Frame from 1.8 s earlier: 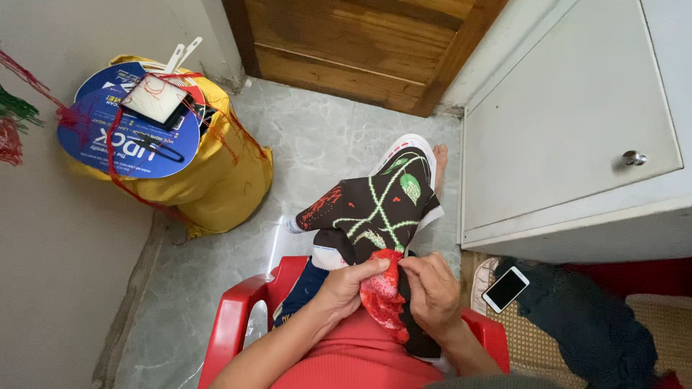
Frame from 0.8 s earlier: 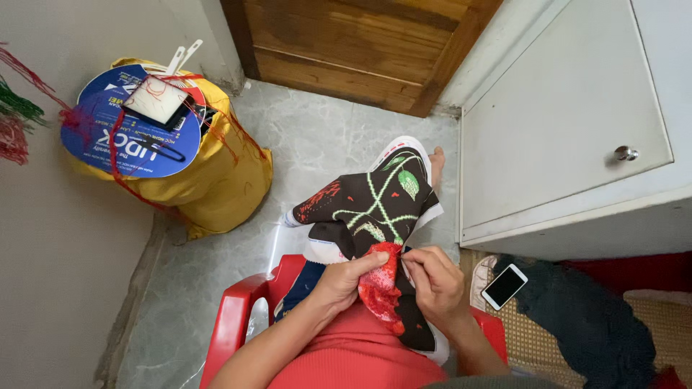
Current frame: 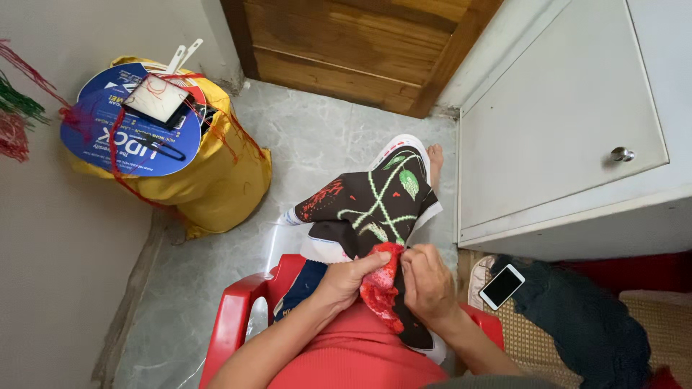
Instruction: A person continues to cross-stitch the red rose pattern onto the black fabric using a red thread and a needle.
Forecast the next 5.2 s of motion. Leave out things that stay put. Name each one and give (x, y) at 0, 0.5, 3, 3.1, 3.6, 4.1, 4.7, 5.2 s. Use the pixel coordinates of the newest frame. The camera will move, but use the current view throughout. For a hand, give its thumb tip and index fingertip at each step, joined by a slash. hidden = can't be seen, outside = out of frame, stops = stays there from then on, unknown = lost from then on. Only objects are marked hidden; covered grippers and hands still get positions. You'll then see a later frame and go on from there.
black cross-stitch fabric with red rose: (376, 231) (371, 232) (379, 262) (384, 276) (357, 274) (338, 269) (403, 237) (370, 244)
needle with red thread: (403, 251) (393, 255) (684, 182) (598, 198) (383, 240) (364, 240) (448, 267) (372, 245)
left hand: (388, 254)/(385, 257) (394, 257)/(393, 245) (372, 259)/(372, 260) (366, 247)/(382, 244) (353, 235)/(358, 217) (312, 254)/(319, 244) (380, 223)/(390, 217) (350, 242)/(354, 222)
right hand: (409, 261)/(405, 261) (401, 254)/(400, 261) outside outside/(689, 190) (394, 247)/(388, 241) (372, 246)/(368, 241) (464, 270)/(454, 268) (384, 250)/(378, 248)

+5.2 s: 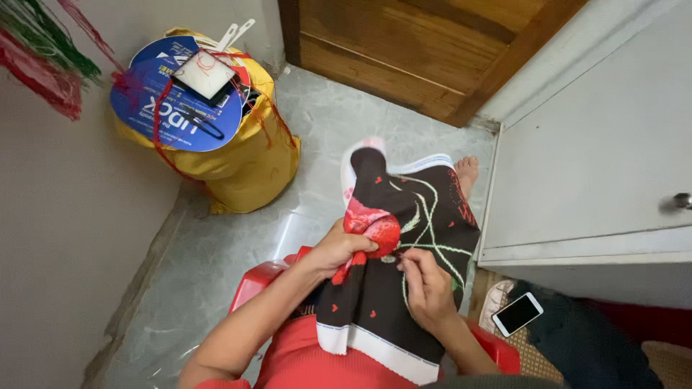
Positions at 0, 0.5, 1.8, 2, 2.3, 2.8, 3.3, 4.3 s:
needle with red thread: (398, 255) (403, 250) (409, 247) (407, 253) (403, 265) (419, 252) (397, 245) (396, 246)
left hand: (375, 248)/(381, 229) (390, 246)/(387, 234) (393, 249)/(388, 241) (392, 249)/(387, 240) (393, 250)/(386, 242) (392, 250)/(390, 237) (385, 243)/(383, 234) (384, 244)/(383, 234)
right hand: (409, 262)/(403, 259) (405, 255)/(404, 248) (417, 251)/(413, 253) (416, 257)/(409, 261) (408, 268)/(403, 272) (427, 255)/(425, 249) (413, 252)/(400, 245) (411, 249)/(398, 243)

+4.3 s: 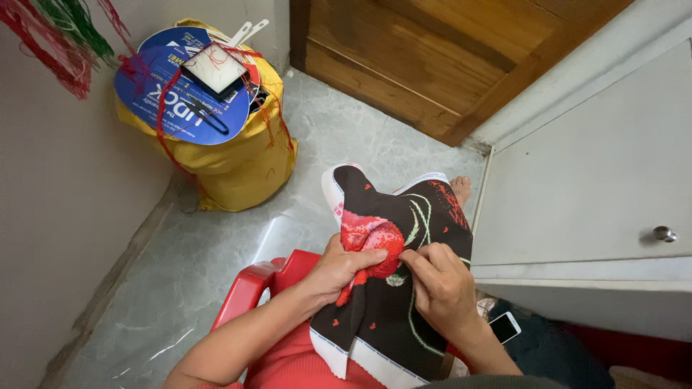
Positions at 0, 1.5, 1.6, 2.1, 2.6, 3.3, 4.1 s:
black cross-stitch fabric with red rose: (391, 263) (394, 261) (394, 262) (394, 264) (424, 254) (392, 256) (389, 256)
needle with red thread: (400, 256) (397, 269) (397, 269) (402, 260) (428, 260) (412, 251) (413, 252)
left hand: (387, 253)/(386, 244) (386, 252)/(383, 245) (387, 252)/(385, 243) (389, 256)/(386, 244) (412, 245)/(410, 235) (361, 260)/(363, 252) (374, 261)/(367, 246)
right hand: (415, 260)/(402, 254) (405, 272)/(401, 266) (405, 273)/(401, 267) (411, 272)/(405, 260) (437, 266)/(431, 264) (417, 256)/(415, 254) (416, 257)/(416, 255)

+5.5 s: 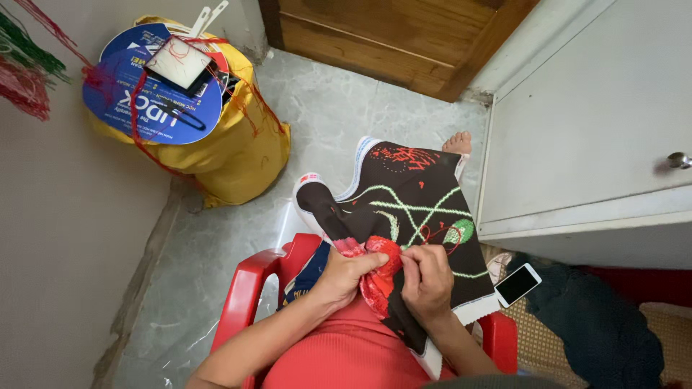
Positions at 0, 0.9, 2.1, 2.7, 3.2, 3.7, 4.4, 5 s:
needle with red thread: (402, 252) (411, 250) (401, 254) (397, 253) (396, 252) (395, 251) (414, 240) (407, 243)
left hand: (388, 256)/(381, 243) (389, 258)/(384, 237) (388, 256)/(383, 236) (384, 251)/(379, 235) (382, 252)/(373, 223) (381, 250)/(377, 241) (396, 229)/(392, 210) (386, 226)/(382, 210)
right hand: (407, 255)/(406, 254) (417, 252)/(417, 247) (409, 264)/(403, 256) (407, 262)/(398, 254) (404, 263)/(397, 254) (404, 258)/(395, 252) (420, 243)/(418, 241) (411, 249)/(410, 246)

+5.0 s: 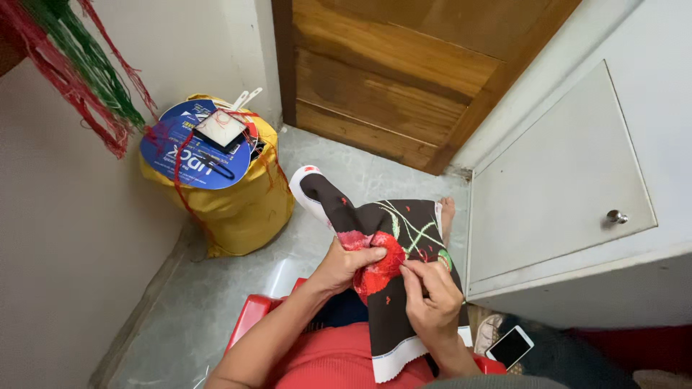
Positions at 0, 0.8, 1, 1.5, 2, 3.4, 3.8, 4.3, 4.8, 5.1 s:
black cross-stitch fabric with red rose: (389, 251) (393, 252) (391, 251) (395, 254) (404, 260) (399, 257) (399, 257) (395, 253) (387, 250) (393, 256)
needle with red thread: (402, 263) (403, 259) (403, 259) (408, 262) (413, 267) (411, 271) (411, 272) (411, 272) (404, 270) (411, 273)
left hand: (385, 250)/(382, 238) (388, 255)/(384, 239) (387, 254)/(382, 241) (390, 257)/(388, 244) (398, 269)/(394, 256) (398, 268)/(392, 257) (397, 270)/(390, 253) (398, 269)/(392, 256) (395, 270)/(377, 245) (393, 265)/(385, 251)
right hand: (406, 267)/(405, 265) (406, 268)/(402, 262) (407, 266)/(402, 262) (412, 267)/(407, 264) (419, 271)/(417, 267) (420, 278)/(415, 273) (418, 279)/(414, 272) (420, 278)/(414, 273) (405, 281)/(405, 276) (418, 276)/(415, 275)

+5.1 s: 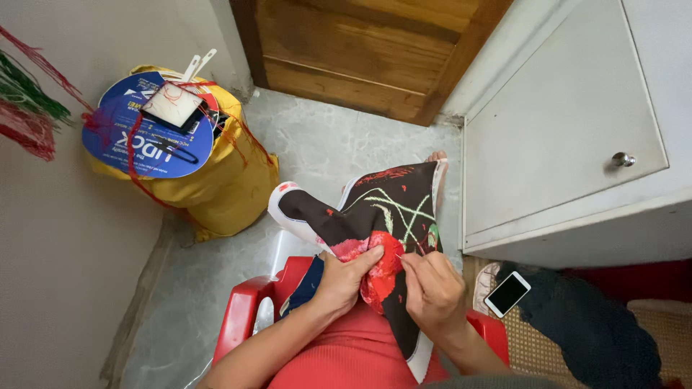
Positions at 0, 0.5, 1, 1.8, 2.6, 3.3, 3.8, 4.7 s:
left hand: (381, 247)/(372, 231) (382, 248)/(374, 227) (381, 247)/(378, 231) (384, 252)/(379, 240) (384, 251)/(375, 255) (384, 252)/(375, 240) (381, 259)/(380, 244) (390, 267)/(391, 237)
right hand: (408, 260)/(404, 259) (409, 254)/(403, 247) (401, 265)/(398, 260) (409, 262)/(405, 256) (418, 266)/(402, 253) (404, 255)/(397, 252) (405, 255)/(389, 254) (396, 269)/(398, 266)

